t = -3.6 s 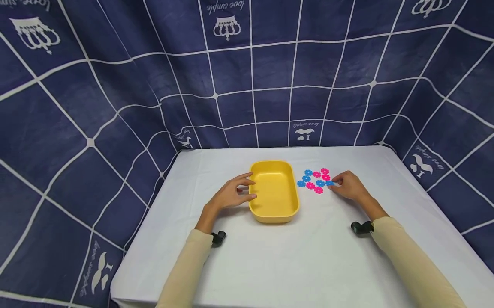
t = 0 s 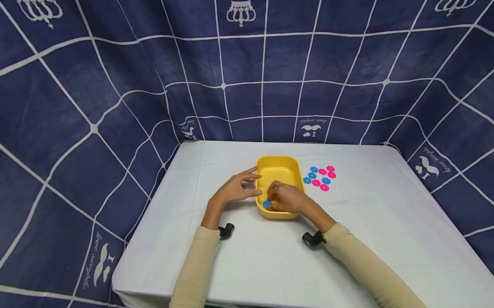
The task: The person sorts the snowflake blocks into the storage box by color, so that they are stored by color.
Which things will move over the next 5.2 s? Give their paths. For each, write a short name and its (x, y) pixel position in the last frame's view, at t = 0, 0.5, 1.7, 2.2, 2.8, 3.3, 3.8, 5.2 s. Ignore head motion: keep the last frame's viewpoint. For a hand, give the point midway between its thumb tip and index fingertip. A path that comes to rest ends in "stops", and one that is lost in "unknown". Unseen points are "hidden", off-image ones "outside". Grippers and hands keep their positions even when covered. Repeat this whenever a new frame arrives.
blue snowflake block: (307, 181) (307, 181) (307, 181) (307, 181) (307, 181) (307, 181) (308, 178) (300, 160)
right hand: (266, 208) (266, 208) (280, 171) (309, 158) (308, 175) (306, 182) (308, 181) (301, 163)

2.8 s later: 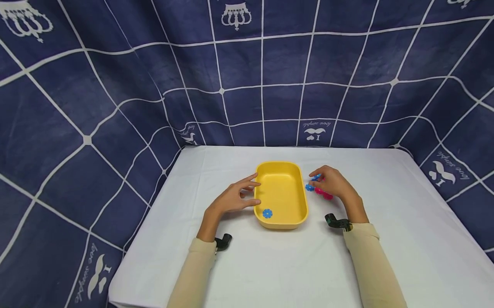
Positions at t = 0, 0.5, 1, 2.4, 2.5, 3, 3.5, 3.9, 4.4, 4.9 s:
blue snowflake block: (310, 187) (310, 187) (310, 185) (300, 168) (295, 169) (271, 173) (268, 178) (266, 183) (264, 189) (262, 195)
right hand: (310, 181) (308, 189) (310, 188) (300, 170) (295, 172) (271, 176) (267, 182) (264, 185) (263, 193) (260, 197)

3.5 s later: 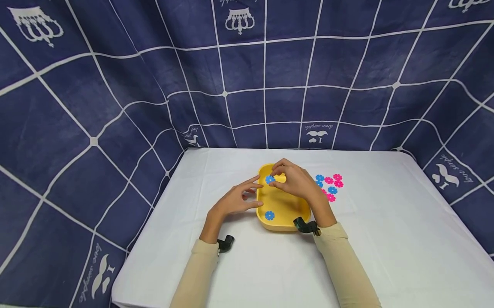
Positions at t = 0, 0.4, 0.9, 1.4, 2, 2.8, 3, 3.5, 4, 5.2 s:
blue snowflake block: (270, 180) (268, 184) (266, 191) (265, 197) (267, 203) stops
right hand: (269, 183) (267, 187) (265, 194) (263, 198) (264, 206) (264, 196) (263, 190) (268, 183) (270, 181) (298, 170)

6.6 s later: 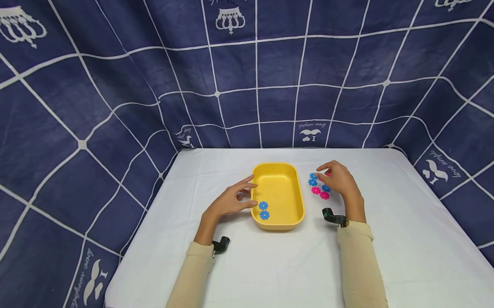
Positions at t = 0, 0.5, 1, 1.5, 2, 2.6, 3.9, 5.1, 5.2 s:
blue snowflake block: (313, 182) (313, 182) (312, 181) (311, 173) (313, 164) (312, 159) (273, 167) (259, 190) (259, 191)
right hand: (316, 174) (314, 184) (314, 184) (313, 177) (315, 166) (315, 162) (273, 170) (258, 192) (258, 194)

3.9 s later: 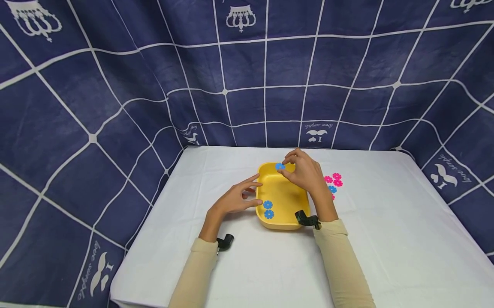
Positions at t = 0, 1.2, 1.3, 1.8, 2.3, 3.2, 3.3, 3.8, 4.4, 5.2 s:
blue snowflake block: (280, 167) (265, 189) (265, 190) (267, 196) stops
right hand: (279, 169) (263, 191) (263, 193) (266, 198) (265, 200) (267, 187) (268, 184) (266, 175) (284, 164) (316, 157)

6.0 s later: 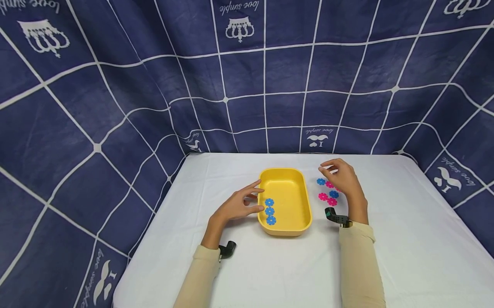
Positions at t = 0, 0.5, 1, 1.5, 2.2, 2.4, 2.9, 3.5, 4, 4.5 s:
blue snowflake block: (321, 181) (321, 181) (321, 181) (321, 178) (327, 160) (328, 158) (316, 158) (292, 158) (278, 170) (271, 182)
right hand: (321, 168) (322, 180) (322, 183) (322, 180) (328, 162) (330, 160) (318, 159) (292, 160) (277, 171) (269, 183)

